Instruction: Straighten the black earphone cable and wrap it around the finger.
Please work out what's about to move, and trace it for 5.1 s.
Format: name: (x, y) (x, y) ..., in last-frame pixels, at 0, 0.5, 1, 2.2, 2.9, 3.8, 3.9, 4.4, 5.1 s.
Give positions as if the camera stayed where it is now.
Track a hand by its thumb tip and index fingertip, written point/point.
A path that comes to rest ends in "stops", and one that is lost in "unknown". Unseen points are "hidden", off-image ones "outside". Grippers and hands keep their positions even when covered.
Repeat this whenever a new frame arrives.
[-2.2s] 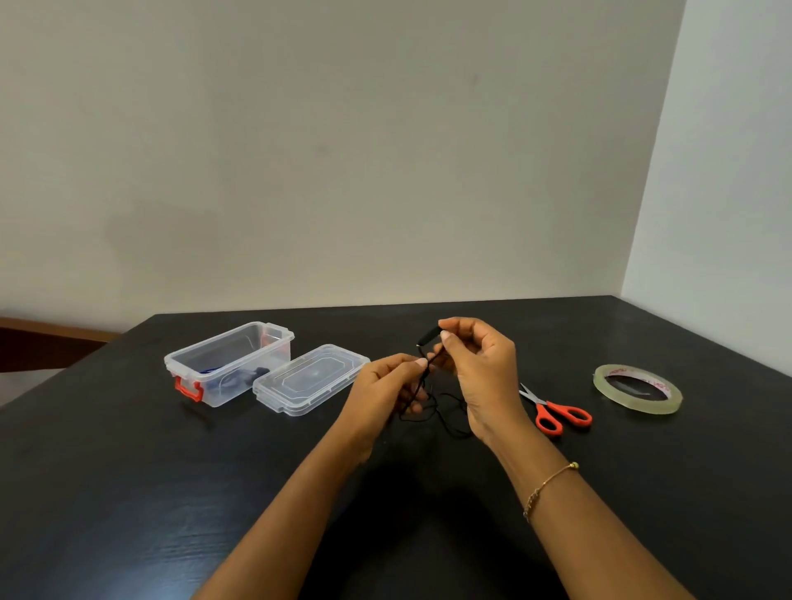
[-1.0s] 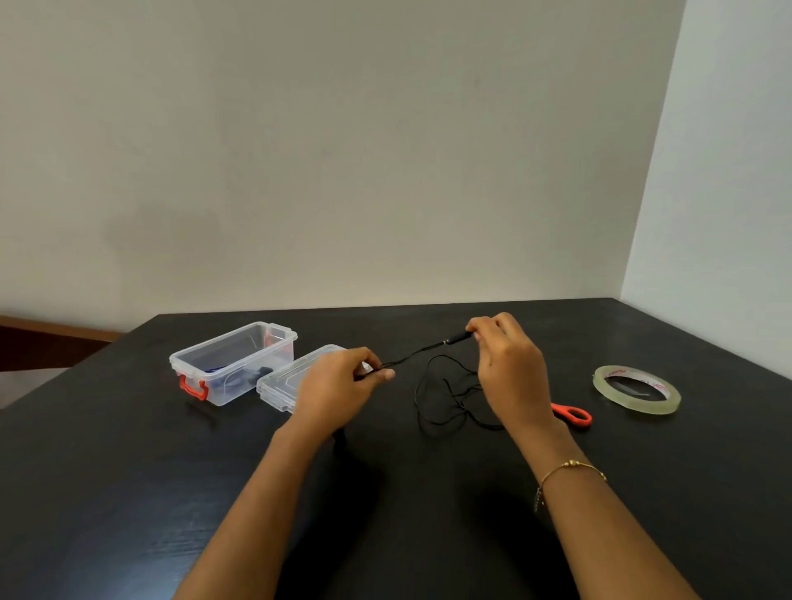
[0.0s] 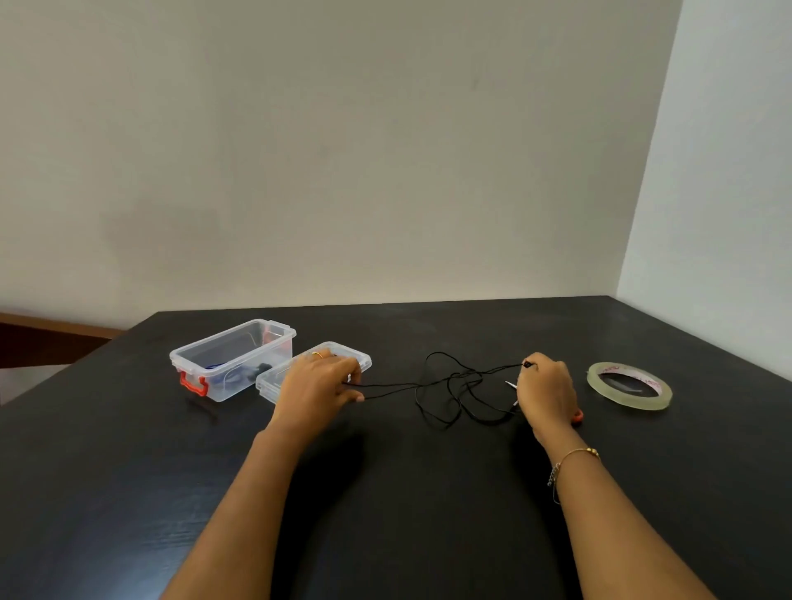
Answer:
black earphone cable: (450, 384) (446, 366) (436, 367) (422, 388) (436, 379) (441, 380) (443, 379) (444, 384) (391, 396)
left hand: (365, 388)/(354, 376) (364, 337)/(317, 310) (314, 341)/(311, 339) (425, 369)/(425, 364) (405, 373)/(407, 396) (408, 382)/(391, 371) (392, 396)/(387, 389) (345, 389)/(361, 381) (252, 413)/(245, 418)
right hand: (541, 367)/(520, 374) (509, 363)/(504, 357) (484, 332)/(484, 354) (428, 333)/(430, 346) (475, 327)/(482, 343) (501, 315)/(505, 333) (503, 318)/(507, 334) (513, 353)/(520, 371) (450, 378)/(465, 387)

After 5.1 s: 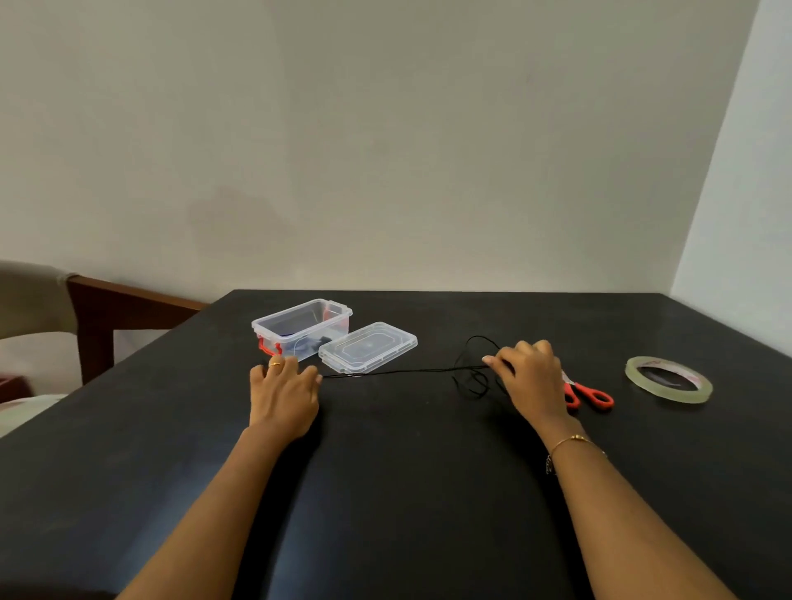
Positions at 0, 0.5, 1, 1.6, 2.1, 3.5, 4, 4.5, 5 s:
black earphone cable: (433, 369) (407, 376) (412, 384) (449, 366) (415, 351) (435, 331) (409, 339) (374, 367) (376, 368)
left hand: (317, 373)/(311, 378) (285, 375)/(289, 374) (390, 355)/(398, 344) (419, 352)/(419, 358) (363, 352)/(360, 359) (425, 329)/(425, 354) (350, 345)/(361, 358) (440, 359)/(459, 305) (497, 355)/(494, 333)
right hand: (487, 358)/(501, 366) (460, 370)/(459, 366) (452, 374)/(452, 365) (490, 365)/(488, 364) (533, 316)/(530, 341) (482, 341)/(492, 348) (538, 333)/(532, 341) (505, 320)/(509, 343) (488, 327)/(493, 340)

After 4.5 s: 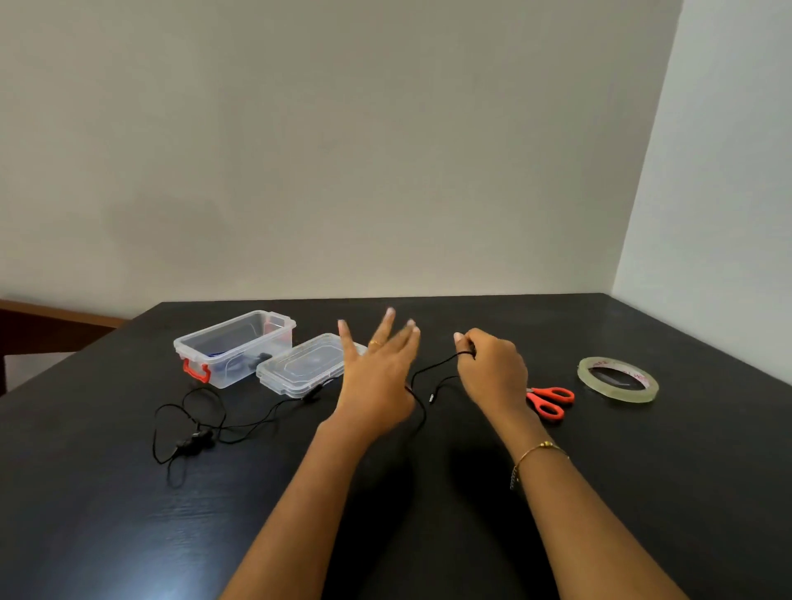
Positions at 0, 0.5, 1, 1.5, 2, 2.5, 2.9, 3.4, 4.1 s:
black earphone cable: (319, 388) (321, 389) (355, 366) (314, 386) (313, 389) (313, 385) (312, 386) (347, 416) (356, 377)
left hand: (393, 375)/(412, 315) (454, 368)/(450, 343) (322, 319)/(334, 331) (414, 338)/(427, 303) (437, 339)/(434, 371) (381, 290)/(394, 278) (405, 336)/(419, 328) (412, 360)/(408, 377) (335, 297)/(356, 291)
right hand: (462, 328)/(466, 353) (444, 337)/(449, 350) (476, 342)/(479, 347) (456, 332)/(453, 335) (438, 336)/(440, 337) (406, 335)/(408, 341) (407, 353)/(407, 346) (475, 318)/(478, 324) (396, 360)/(402, 360)

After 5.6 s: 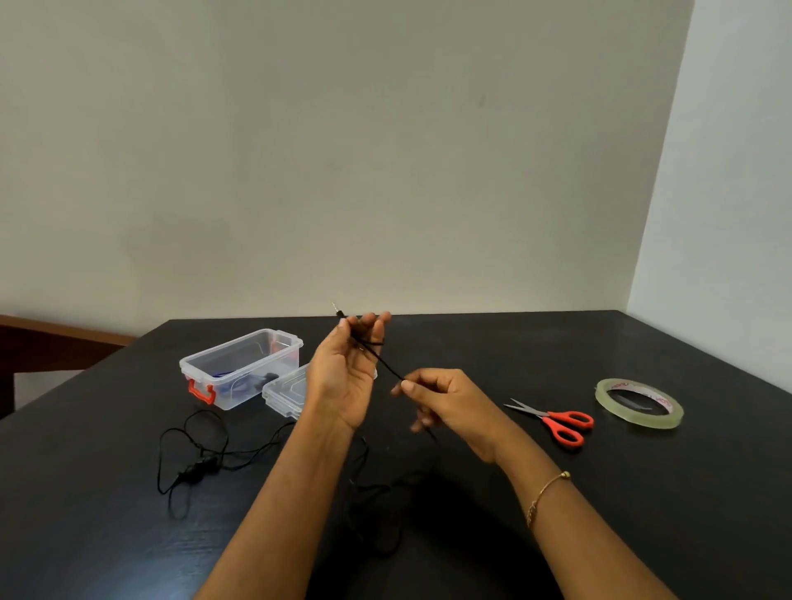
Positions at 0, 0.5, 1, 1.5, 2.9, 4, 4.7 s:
black earphone cable: (369, 408) (386, 434) (411, 450) (311, 397) (276, 463) (395, 427) (297, 459)
left hand: (345, 316)/(364, 315) (398, 356)/(409, 353) (402, 422)/(384, 426) (244, 415)/(245, 408) (388, 343)/(405, 335) (385, 333)/(400, 359) (402, 370)/(411, 397)
right hand: (401, 381)/(387, 391) (444, 389)/(429, 390) (519, 333)/(500, 356) (469, 357)/(473, 370) (395, 378)/(396, 339) (463, 345)/(458, 347) (419, 370)/(414, 372)

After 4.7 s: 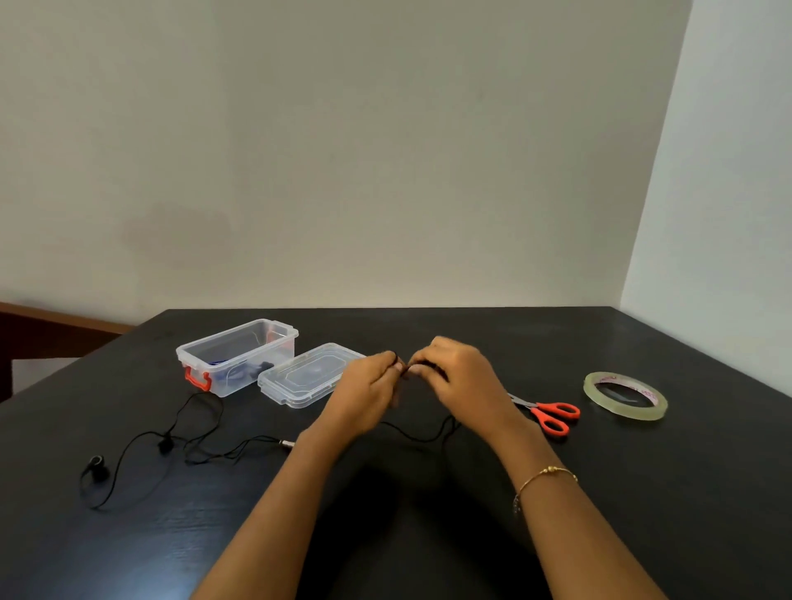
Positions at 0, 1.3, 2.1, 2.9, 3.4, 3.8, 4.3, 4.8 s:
black earphone cable: (291, 443) (365, 417) (377, 431) (389, 356) (356, 405) (416, 403) (318, 337) (388, 358)
left hand: (395, 359)/(403, 385) (387, 334)/(370, 364) (370, 345)/(372, 362) (373, 335)/(364, 358) (325, 313)/(337, 312) (430, 362)/(412, 393) (256, 309)/(262, 295) (413, 366)/(379, 374)
right hand: (411, 359)/(407, 361) (455, 348)/(449, 337) (412, 387)/(386, 370) (477, 368)/(447, 351) (366, 394)/(359, 391) (427, 341)/(443, 349) (411, 373)/(397, 386) (437, 341)/(412, 346)

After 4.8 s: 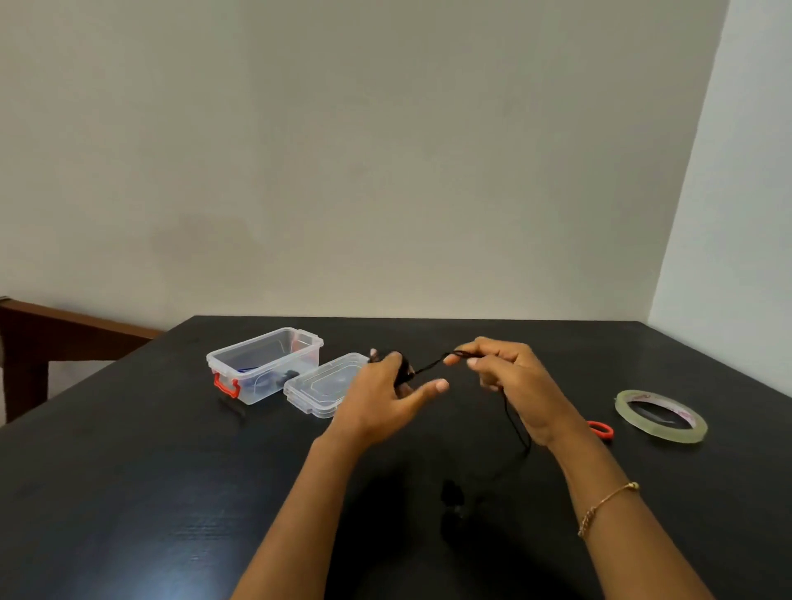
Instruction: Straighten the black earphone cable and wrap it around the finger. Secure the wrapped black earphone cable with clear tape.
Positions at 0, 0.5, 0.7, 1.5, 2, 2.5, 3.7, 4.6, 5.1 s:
black earphone cable: (418, 370) (395, 356) (358, 354) (415, 362) (419, 392) (426, 407) (452, 372) (511, 404) (498, 398)
roll of clear tape: (661, 416) (661, 416) (661, 416) (661, 416) (661, 416) (661, 416) (661, 416) (679, 416) (620, 389)
left hand: (444, 379)/(408, 385) (374, 313)/(382, 323) (335, 320)/(350, 312) (402, 326)/(418, 339) (421, 361)/(427, 399) (429, 401)/(430, 404) (464, 357)/(471, 385) (496, 378)/(507, 402) (484, 379)/(493, 398)
right hand: (469, 354)/(444, 359) (430, 385)/(420, 402) (409, 405)/(410, 425) (428, 383)/(419, 379) (421, 388)/(417, 384) (422, 374)/(417, 379) (461, 337)/(447, 361) (617, 411)/(606, 395) (606, 402)/(584, 372)

